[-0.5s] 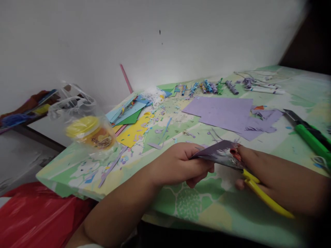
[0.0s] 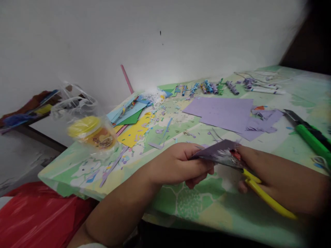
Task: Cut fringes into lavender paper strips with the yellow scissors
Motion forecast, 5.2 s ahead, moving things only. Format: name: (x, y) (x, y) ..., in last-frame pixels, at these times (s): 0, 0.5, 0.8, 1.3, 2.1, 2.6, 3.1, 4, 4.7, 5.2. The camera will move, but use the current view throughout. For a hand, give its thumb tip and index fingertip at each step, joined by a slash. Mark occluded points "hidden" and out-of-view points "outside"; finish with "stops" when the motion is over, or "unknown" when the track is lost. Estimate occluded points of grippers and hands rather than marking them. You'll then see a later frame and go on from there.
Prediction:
yellow-handled scissors: (248, 176) (249, 174) (249, 174) (250, 175) (249, 176) (248, 172) (250, 164) (244, 173) stops
fringed lavender paper strip: (215, 149) (213, 146) (215, 146) (216, 147) (217, 149) (210, 140) (198, 128) (209, 131) (214, 137) (216, 141)
left hand: (215, 165)/(208, 176) (208, 158)/(200, 170) (210, 160)/(203, 175) (208, 161)/(201, 172) (214, 167)/(210, 174) (212, 158)/(209, 165) (204, 138)/(202, 145) (205, 148)/(204, 156) (206, 156)/(204, 164) (209, 159)/(206, 168)
right hand: (232, 179)/(227, 159) (233, 179)/(228, 163) (231, 180)/(227, 157) (232, 182)/(225, 156) (231, 176)/(230, 161) (233, 176)/(232, 160) (233, 169)/(230, 152) (230, 179)/(223, 167) (227, 175)/(225, 164) (226, 175)/(226, 162)

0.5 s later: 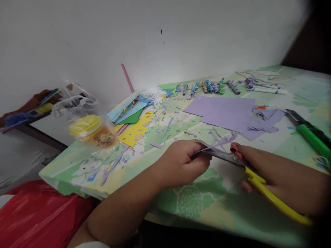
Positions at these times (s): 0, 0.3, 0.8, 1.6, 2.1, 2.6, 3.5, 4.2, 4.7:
yellow-handled scissors: (251, 174) (251, 174) (252, 175) (251, 176) (250, 172) (251, 164) (246, 173) stops
fringed lavender paper strip: (215, 145) (216, 146) (217, 146) (219, 149) (212, 140) (200, 127) (211, 131) (216, 136) (219, 140)
left hand: (209, 158)/(202, 169) (212, 159)/(205, 175) (209, 160)/(203, 171) (216, 166)/(211, 174) (214, 157)/(211, 165) (206, 137)/(203, 144) (206, 148)/(206, 156) (207, 155)/(206, 164) (210, 158)/(208, 167)
right hand: (234, 178)/(229, 163) (232, 179)/(228, 157) (234, 182)/(226, 156) (232, 176)/(231, 161) (234, 176)/(233, 160) (234, 169)/(231, 152) (231, 178)/(224, 166) (228, 175)/(226, 164) (228, 175)/(227, 162)

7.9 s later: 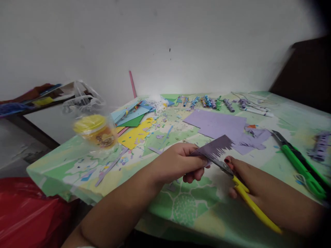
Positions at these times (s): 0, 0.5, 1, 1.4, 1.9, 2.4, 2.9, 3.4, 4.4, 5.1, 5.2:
yellow-handled scissors: (237, 181) (240, 183) (243, 185) (242, 187) (241, 187) (243, 186) (243, 185) (243, 181) (242, 185) stops
fringed lavender paper strip: (213, 147) (210, 148) (210, 148) (211, 151) (213, 149) (216, 150) (211, 146) (207, 144) (212, 154) (211, 151) (210, 151)
left hand: (208, 163)/(205, 169) (204, 162)/(203, 170) (205, 161)/(205, 169) (203, 164)/(205, 174) (213, 165)/(208, 170) (212, 167)/(212, 173) (208, 159)/(207, 169) (202, 162)/(205, 163) (207, 167)/(207, 173) stops
right hand: (223, 186)/(220, 169) (227, 190)/(222, 170) (230, 188)/(223, 168) (229, 191)/(222, 175) (227, 186)/(221, 172) (227, 189)/(224, 177) (229, 190)/(225, 169) (227, 185)/(228, 167) (229, 191)/(226, 176) stops

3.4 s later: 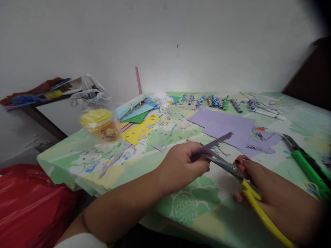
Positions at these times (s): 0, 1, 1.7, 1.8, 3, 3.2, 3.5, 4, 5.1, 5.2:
yellow-handled scissors: (247, 185) (247, 189) (247, 190) (247, 190) (248, 194) (248, 193) (248, 194) (247, 193) (252, 177) (251, 176)
fringed lavender paper strip: (212, 145) (217, 155) (215, 152) (215, 151) (219, 157) (219, 157) (219, 158) (219, 156) (200, 134) (202, 135)
left hand: (206, 163)/(208, 164) (211, 168)/(210, 174) (208, 168)/(209, 172) (208, 168)/(209, 173) (208, 174)/(206, 176) (209, 175)/(206, 177) (209, 175)/(208, 179) (209, 173)/(210, 177) (205, 147)/(204, 149) (208, 148)/(206, 151)
right hand: (230, 188)/(232, 170) (232, 194)/(229, 179) (232, 194)/(229, 178) (233, 195)/(229, 177) (233, 203)/(228, 181) (230, 201)/(227, 182) (231, 202)/(227, 177) (232, 202)/(226, 174) (236, 179)/(236, 172) (236, 179)/(235, 172)

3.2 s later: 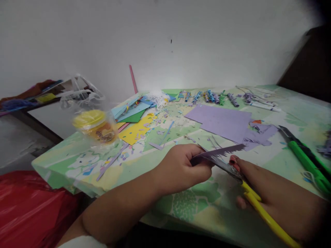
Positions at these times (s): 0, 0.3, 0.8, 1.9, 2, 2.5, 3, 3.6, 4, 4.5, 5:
yellow-handled scissors: (247, 187) (247, 187) (246, 187) (251, 170) (250, 169) (248, 175) (251, 178) (249, 179) (250, 181) stops
fringed lavender paper strip: (217, 152) (217, 153) (217, 152) (197, 130) (199, 131) (208, 141) (210, 140) (211, 144) (212, 144) (214, 146) (216, 150)
left hand: (208, 171)/(205, 173) (207, 171)/(207, 175) (207, 169)/(208, 173) (203, 143)/(202, 145) (206, 144)/(204, 147) (212, 153)/(211, 159) (214, 156)/(212, 162) (217, 160)/(214, 167) (216, 157)/(215, 165) (211, 156)/(208, 170) (206, 163)/(210, 175)
right hand: (229, 195)/(226, 177) (230, 196)/(226, 172) (231, 196)/(225, 169) (234, 173)/(235, 166) (235, 173)/(234, 166) (233, 178)/(229, 167) (234, 182)/(230, 171) (235, 183)/(231, 170) (237, 183)/(231, 170) (235, 186)/(230, 169) (236, 187)/(231, 156)

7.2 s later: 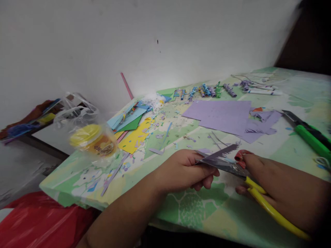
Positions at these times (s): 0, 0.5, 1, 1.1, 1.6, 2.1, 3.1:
fringed lavender paper strip: (218, 154) (210, 147) (213, 151) (215, 155) (218, 154) (218, 153) (219, 156)
left hand: (215, 169)/(215, 180) (213, 160)/(208, 173) (208, 168)/(211, 181) (208, 171)/(213, 185) (211, 171)/(213, 185) (211, 173)/(215, 185) (207, 176)/(212, 186)
right hand: (235, 180)/(232, 164) (238, 182)/(234, 156) (240, 187)/(230, 160) (243, 188)/(232, 156) (245, 189)/(232, 157) (244, 188)/(232, 159) (245, 191)/(235, 163)

